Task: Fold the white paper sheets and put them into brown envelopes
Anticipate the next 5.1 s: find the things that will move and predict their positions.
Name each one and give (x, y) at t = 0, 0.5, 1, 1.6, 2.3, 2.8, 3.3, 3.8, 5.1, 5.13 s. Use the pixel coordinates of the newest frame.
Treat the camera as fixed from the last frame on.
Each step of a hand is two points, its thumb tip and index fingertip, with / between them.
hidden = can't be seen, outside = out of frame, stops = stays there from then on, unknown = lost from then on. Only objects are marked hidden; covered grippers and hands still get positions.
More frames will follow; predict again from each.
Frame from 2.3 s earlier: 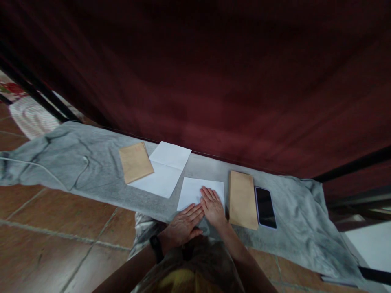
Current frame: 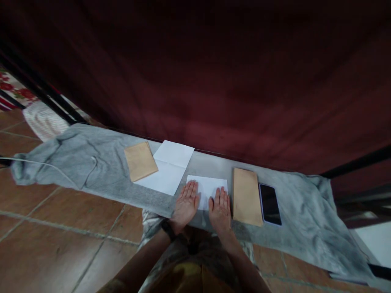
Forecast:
folded white paper sheet: (206, 193) (207, 193) (207, 195) (222, 173) (208, 196) (208, 195) (207, 196) (208, 196) (205, 192) (205, 193)
left hand: (198, 197)/(198, 182) (198, 189)/(197, 176) (209, 183)/(210, 177) (203, 170)/(201, 172) (192, 200)/(194, 196) (199, 200)/(206, 191) (201, 206)/(211, 197) (200, 205)/(210, 197) (197, 190)/(195, 176) (196, 190)/(196, 176)
right hand: (211, 200)/(218, 188) (213, 200)/(220, 188) (210, 217)/(208, 203) (224, 195)/(231, 183) (218, 209)/(220, 200) (207, 211)/(208, 197) (208, 214)/(215, 199) (209, 209)/(215, 198) (213, 200)/(216, 191) (213, 200)/(215, 191)

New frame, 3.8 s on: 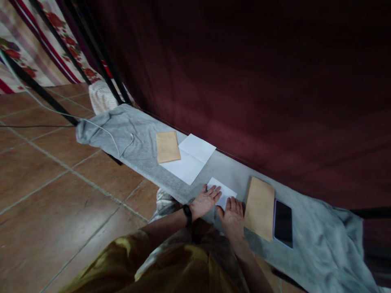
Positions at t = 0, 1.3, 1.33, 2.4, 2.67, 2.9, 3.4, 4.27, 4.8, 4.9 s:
left hand: (213, 200)/(223, 196) (212, 186)/(213, 172) (211, 186)/(214, 173) (228, 196)/(234, 188) (228, 197)/(232, 187) (228, 197)/(233, 187) (228, 194)/(233, 185) (217, 218)/(227, 210) (216, 219)/(222, 212) (214, 219)/(222, 210)
right hand: (221, 207)/(228, 199) (226, 200)/(229, 193) (226, 200)/(229, 193) (215, 215)/(219, 204) (215, 216)/(219, 204) (217, 219)/(220, 205) (218, 220)/(219, 205) (225, 205)/(223, 194) (220, 192)/(218, 183) (220, 192)/(218, 183)

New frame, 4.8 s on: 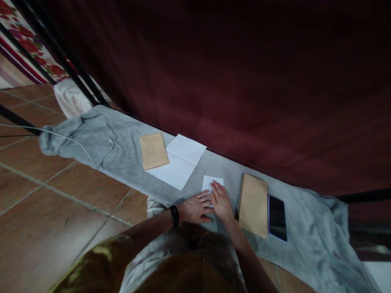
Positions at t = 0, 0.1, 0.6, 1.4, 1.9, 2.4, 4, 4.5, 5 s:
folded white paper sheet: (212, 190) (212, 191) (213, 190) (213, 196) (220, 194) (259, 200) (216, 187) stops
brown envelope: (154, 151) (154, 151) (154, 151) (154, 151) (154, 151) (154, 151) (189, 186) (190, 195) (197, 197)
left hand: (210, 224)/(216, 215) (208, 223)/(216, 213) (206, 202)/(211, 195) (209, 183)/(212, 178) (216, 177)/(212, 175) (236, 197)/(232, 195) (195, 203)/(191, 201) (202, 212)/(202, 216) (201, 218)/(207, 185)
right hand: (213, 194)/(211, 185) (213, 194)/(211, 184) (212, 196)/(210, 184) (209, 212)/(216, 198) (224, 216)/(223, 197) (254, 214)/(250, 217) (205, 201)/(201, 197) (209, 200)/(208, 195) (219, 198)/(215, 197)

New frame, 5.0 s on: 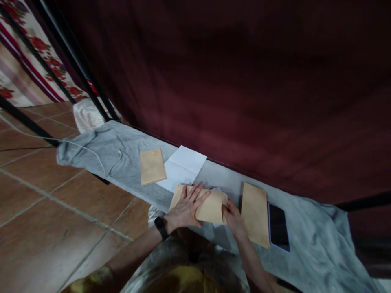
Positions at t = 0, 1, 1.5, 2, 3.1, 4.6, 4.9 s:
folded white paper sheet: (216, 190) (216, 190) (216, 190) (216, 190) (220, 192) (223, 199) (226, 198)
brown envelope: (199, 205) (196, 208) (201, 208) (201, 208) (178, 208) (192, 204) (196, 202)
left hand: (202, 226)/(208, 192) (204, 227)/(213, 200) (197, 228)/(205, 194) (197, 226)/(201, 194) (173, 224)/(175, 196) (187, 219)/(189, 192) (192, 215)/(196, 190)
right hand: (220, 205)/(216, 204) (217, 207)/(213, 210) (222, 203)/(218, 203) (224, 200)/(218, 205) (227, 187)/(227, 187) (226, 204)/(222, 205) (220, 206)/(216, 210)

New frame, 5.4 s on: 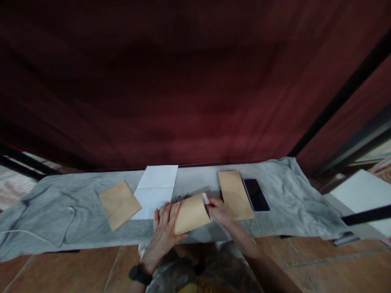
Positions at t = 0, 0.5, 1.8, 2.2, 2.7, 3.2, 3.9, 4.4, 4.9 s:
brown envelope: (185, 216) (186, 214) (193, 197) (193, 199) (193, 200) (193, 198) (193, 197) (194, 197) (193, 189)
left hand: (182, 230)/(179, 204) (183, 229)/(181, 202) (186, 209)/(186, 199) (202, 186)/(202, 177) (202, 207)/(205, 196) (193, 226)/(198, 216) (189, 217)/(184, 206) (189, 217)/(185, 216) (198, 209)/(194, 213)
right hand: (205, 206)/(204, 208) (205, 206)/(205, 208) (202, 223)/(195, 211) (201, 223)/(195, 212) (202, 226)/(197, 215) (206, 219)/(199, 216) (197, 213)/(193, 201) (195, 194)/(197, 184) (196, 218)/(196, 205)

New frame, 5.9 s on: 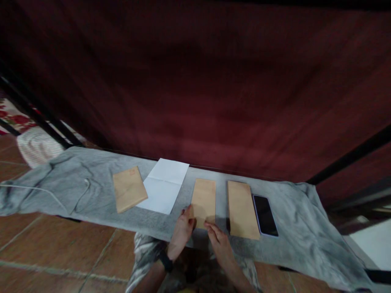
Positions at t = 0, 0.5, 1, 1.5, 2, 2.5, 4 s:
brown envelope: (203, 203) (203, 202) (203, 204) (204, 203) (203, 204) (204, 203) (244, 210)
left hand: (190, 220)/(194, 207) (215, 206)/(216, 194) (215, 196)/(217, 188) (208, 220)/(214, 207) (201, 242)/(204, 226) (199, 218)/(194, 217) (175, 205)/(173, 195)
right hand: (208, 231)/(202, 227) (201, 236)/(203, 220) (200, 235)/(203, 217) (213, 232)/(205, 227) (211, 232)/(209, 219) (212, 232)/(210, 217) (232, 231)/(227, 221)

